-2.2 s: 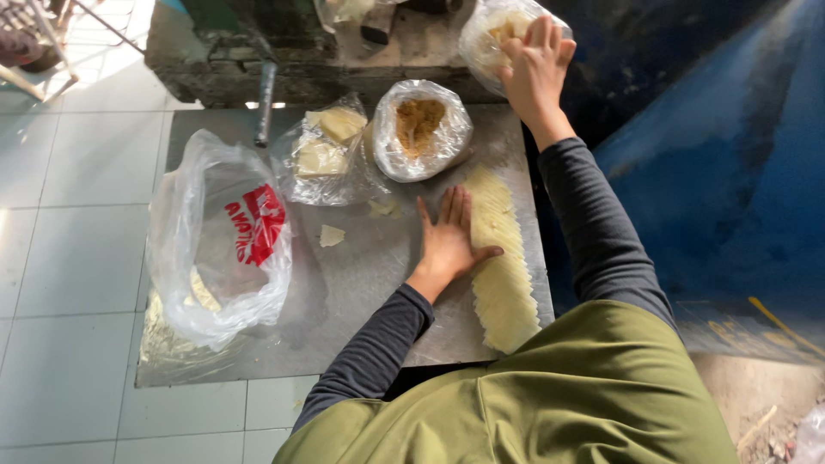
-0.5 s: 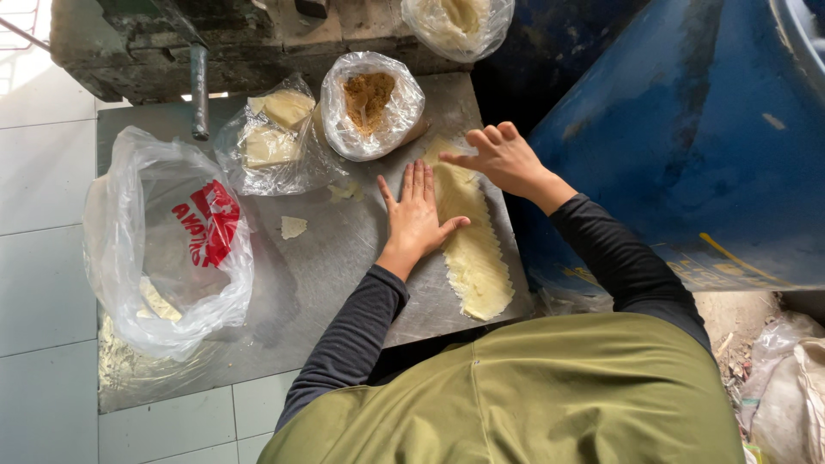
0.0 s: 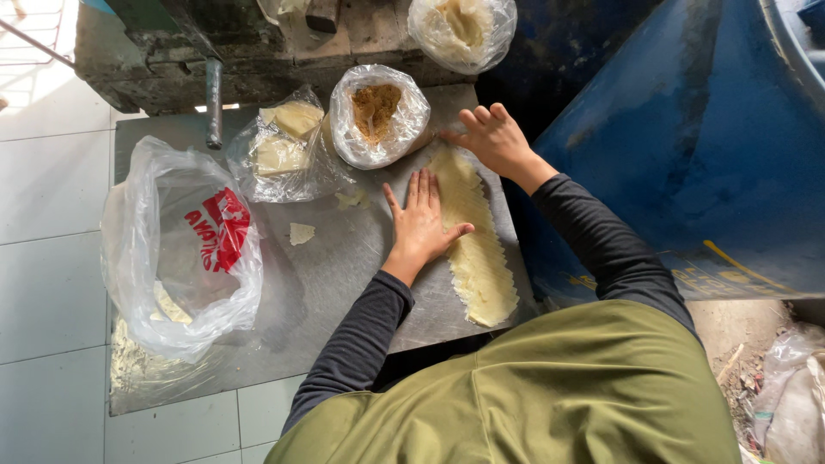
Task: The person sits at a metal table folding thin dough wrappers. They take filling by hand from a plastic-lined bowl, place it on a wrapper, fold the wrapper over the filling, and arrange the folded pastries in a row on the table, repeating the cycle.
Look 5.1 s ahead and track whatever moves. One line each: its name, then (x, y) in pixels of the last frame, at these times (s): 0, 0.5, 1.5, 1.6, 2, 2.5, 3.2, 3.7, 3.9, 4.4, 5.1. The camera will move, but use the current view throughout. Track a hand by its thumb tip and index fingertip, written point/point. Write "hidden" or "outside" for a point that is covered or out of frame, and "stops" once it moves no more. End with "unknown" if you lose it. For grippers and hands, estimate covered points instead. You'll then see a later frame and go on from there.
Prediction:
thin pale dough wrapper: (491, 307) (491, 307) (491, 307) (483, 307) (487, 307) (446, 275) (403, 237) stops
clear plastic bag of brown filling: (378, 116) (378, 116) (378, 116) (378, 116) (378, 116) (378, 116) (378, 116) (383, 108) (386, 110) (387, 112) (385, 99)
left hand: (474, 228)/(430, 172) (460, 207)/(428, 166) (470, 309)/(455, 305) (470, 308)/(457, 305) (474, 310)/(468, 298) (435, 280)/(448, 267) (388, 238)/(376, 225) (379, 121)/(347, 130) (379, 122)/(357, 128) (397, 129)/(389, 140) (383, 80)/(366, 69)
right hand: (468, 135)/(433, 128) (514, 170)/(482, 148) (505, 297)/(516, 286) (499, 297)/(510, 291) (504, 300)/(521, 293) (457, 260)/(467, 242) (420, 241)/(426, 218) (377, 119)/(381, 99) (375, 113)/(374, 102) (386, 143)/(383, 121) (400, 44)/(396, 45)

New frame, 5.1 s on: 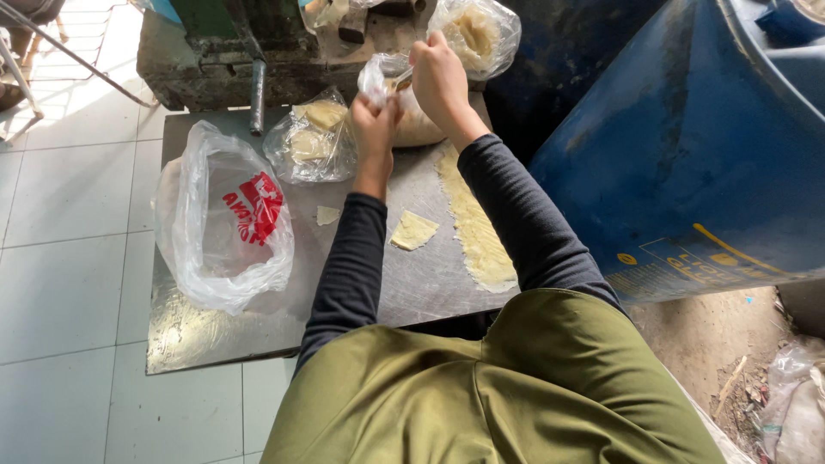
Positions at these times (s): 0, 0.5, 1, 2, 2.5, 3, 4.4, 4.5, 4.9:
clear plastic bag of brown filling: (400, 99) (396, 106) (391, 122) stops
small spoon: hidden hidden hidden (418, 107) (421, 104) (430, 217) (401, 127) stops
left hand: (397, 85)/(381, 76) (404, 119)/(385, 109) (404, 181)/(383, 171) (402, 241)/(386, 234) (396, 234)/(391, 230) (384, 231)/(381, 231) (404, 236)/(400, 234) stops
right hand: (414, 52)/(410, 53) (423, 64)/(421, 65) (392, 98)/(398, 97) (428, 89)/(418, 95) (459, 87)/(442, 89) (461, 205)/(448, 208) (428, 237)/(433, 224) (428, 236)/(433, 229) (419, 243)/(413, 229)

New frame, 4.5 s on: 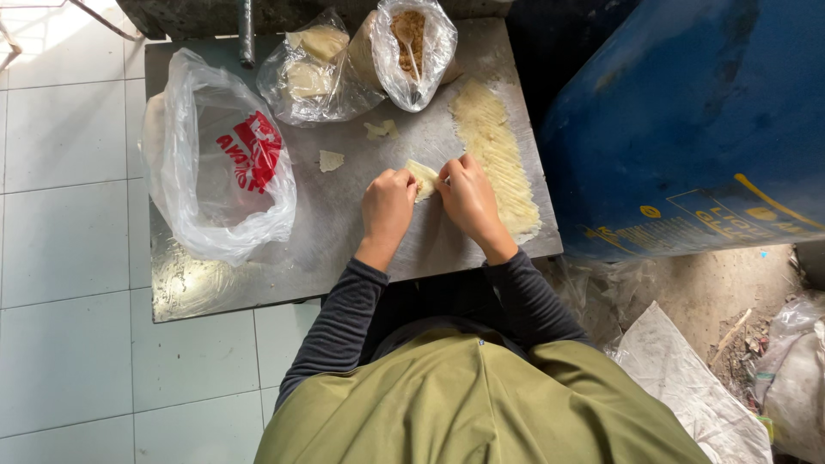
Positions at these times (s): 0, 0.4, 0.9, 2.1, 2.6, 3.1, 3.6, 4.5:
thin pale dough wrapper: (421, 179) (415, 175) (416, 175) (410, 171) (413, 165) (412, 163) (406, 147) (213, 168)
left hand: (416, 183)/(411, 181) (413, 186)/(412, 183) (413, 188)/(408, 190) (406, 169)/(406, 166) (408, 161)/(400, 163) (408, 160)/(402, 160) (415, 136)/(400, 133) (438, 211)/(429, 201)
right hand: (440, 183)/(446, 176) (430, 191)/(424, 176) (427, 190)/(421, 187) (415, 173)/(421, 162) (414, 159)/(422, 156) (416, 157)/(422, 151) (437, 106)/(436, 108) (533, 214)/(536, 205)

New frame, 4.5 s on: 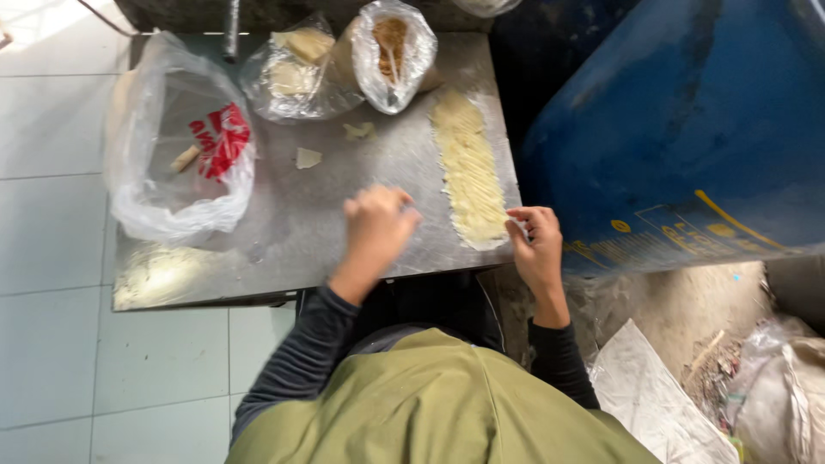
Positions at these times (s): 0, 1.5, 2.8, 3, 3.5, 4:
thin pale dough wrapper: (483, 228) (476, 238) (406, 187) stops
small spoon: (392, 61) (392, 61) (392, 61) (392, 61) (400, 48) (403, 42)
left hand: (415, 217)/(406, 205) (457, 243)/(464, 227) (399, 184)/(386, 164) (399, 189)/(384, 170) stops
right hand: (509, 224)/(511, 215) (497, 233)/(500, 230) (418, 174)/(425, 165) (429, 91)/(430, 90) (414, 70)/(409, 64) (418, 56)/(412, 56)

